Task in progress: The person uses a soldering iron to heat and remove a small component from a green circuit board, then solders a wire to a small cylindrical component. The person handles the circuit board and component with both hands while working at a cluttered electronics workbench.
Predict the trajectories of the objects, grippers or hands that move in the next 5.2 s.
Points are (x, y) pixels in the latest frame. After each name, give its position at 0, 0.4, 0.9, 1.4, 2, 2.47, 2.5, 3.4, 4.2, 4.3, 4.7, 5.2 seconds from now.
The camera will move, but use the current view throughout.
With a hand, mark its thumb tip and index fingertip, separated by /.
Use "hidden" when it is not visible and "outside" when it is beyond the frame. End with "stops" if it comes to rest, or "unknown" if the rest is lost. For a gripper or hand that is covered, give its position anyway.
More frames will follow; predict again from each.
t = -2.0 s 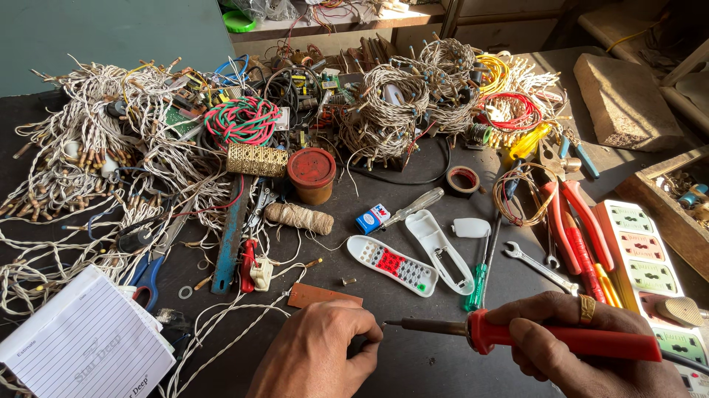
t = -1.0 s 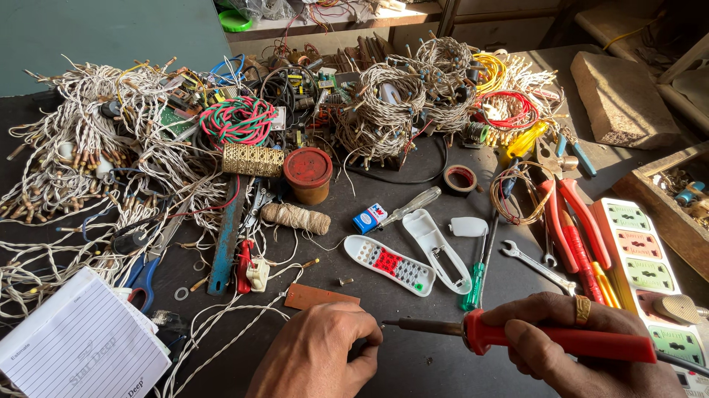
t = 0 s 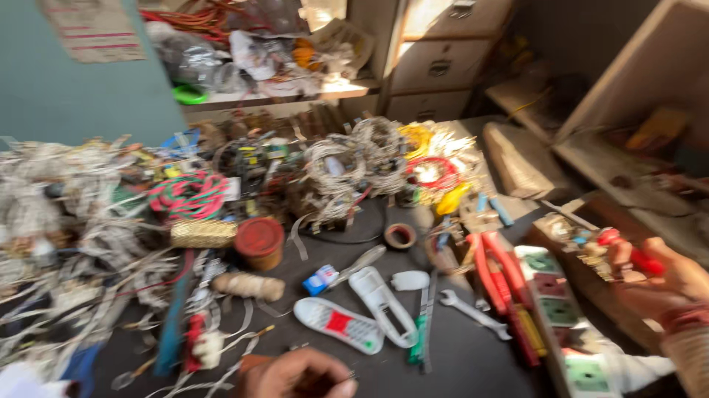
red-handled soldering iron: (615, 243) (572, 251) hidden hidden hidden hidden hidden hidden hidden hidden hidden hidden
green circuit board with brown back: (259, 364) (266, 368) (274, 373) (280, 378) (276, 361) (272, 347) (271, 347) hidden (268, 355) (268, 356) (269, 357) (275, 365)
small component with wire lead: (353, 379) (310, 339) (299, 331) (325, 317) (337, 318) (341, 311) (341, 310) (338, 319) (324, 334) (323, 334) (320, 337) (318, 348)
left hand: (350, 389)/(345, 377) (305, 354)/(300, 345) (293, 350)/(293, 341) outside/(287, 353) (282, 387)/(286, 371) (282, 348)/(279, 333) (281, 347)/(280, 332) (279, 362)/(286, 339) (259, 375)/(277, 363) (258, 376)/(277, 363) (260, 379)/(280, 364) (267, 376)/(280, 367)
right hand: (657, 254)/(632, 262) (425, 290)/(415, 303) (313, 342)/(300, 338) (343, 318)/(337, 318) (345, 326)/(346, 315) (356, 319)/(347, 317) (355, 319)/(347, 317) (345, 329)/(344, 310) (331, 355)/(332, 333) (330, 356)/(333, 333) (327, 360)/(328, 335) (321, 377)/(312, 359)

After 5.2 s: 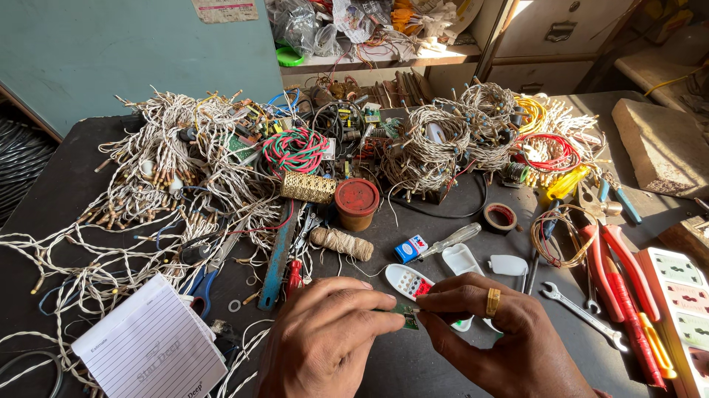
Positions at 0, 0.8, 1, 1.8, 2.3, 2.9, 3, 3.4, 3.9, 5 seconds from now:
green circuit board with brown back: (388, 315) (371, 339) (375, 336) (379, 324) (378, 320) (376, 314) (375, 314) (375, 315) hidden (372, 260)
small component with wire lead: (420, 308) (416, 324) (417, 324) (415, 310) (414, 310) (419, 303) (418, 303) (420, 302) (424, 296) (425, 285)
left hand: (377, 325)/(393, 318) (396, 337)/(391, 324) (403, 337)/(406, 330) (402, 322)/(404, 322) (403, 320)/(405, 320) (406, 317)/(408, 309) (406, 317)/(409, 306) (407, 316)/(409, 306) (404, 310)/(405, 292) (411, 313)/(405, 269)
right hand: (429, 336)/(423, 316) (431, 345)/(415, 332) (431, 342)/(410, 329) (432, 327)/(422, 306) (429, 333)/(423, 301) (428, 332)/(428, 293) (426, 332)/(427, 293) (429, 330)/(431, 291) (441, 311)/(432, 290) (445, 305)/(443, 278)

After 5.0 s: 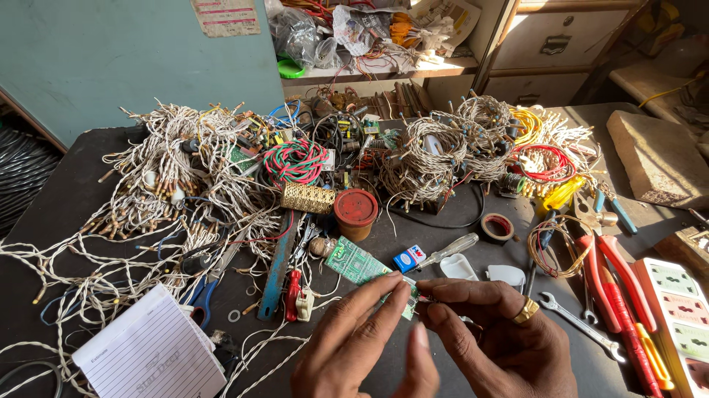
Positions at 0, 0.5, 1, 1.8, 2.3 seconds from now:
small component with wire lead: (422, 298) (418, 298) (413, 301) (412, 302) (410, 309)
left hand: (407, 327)/(400, 284) (399, 310)/(292, 250) (405, 312)/(375, 261) (401, 309)/(386, 268) (401, 316)/(387, 271)
right hand: (441, 319)/(440, 292) (437, 319)/(434, 289) (429, 323)/(427, 295) (427, 326)/(423, 307) (426, 333)/(422, 313)

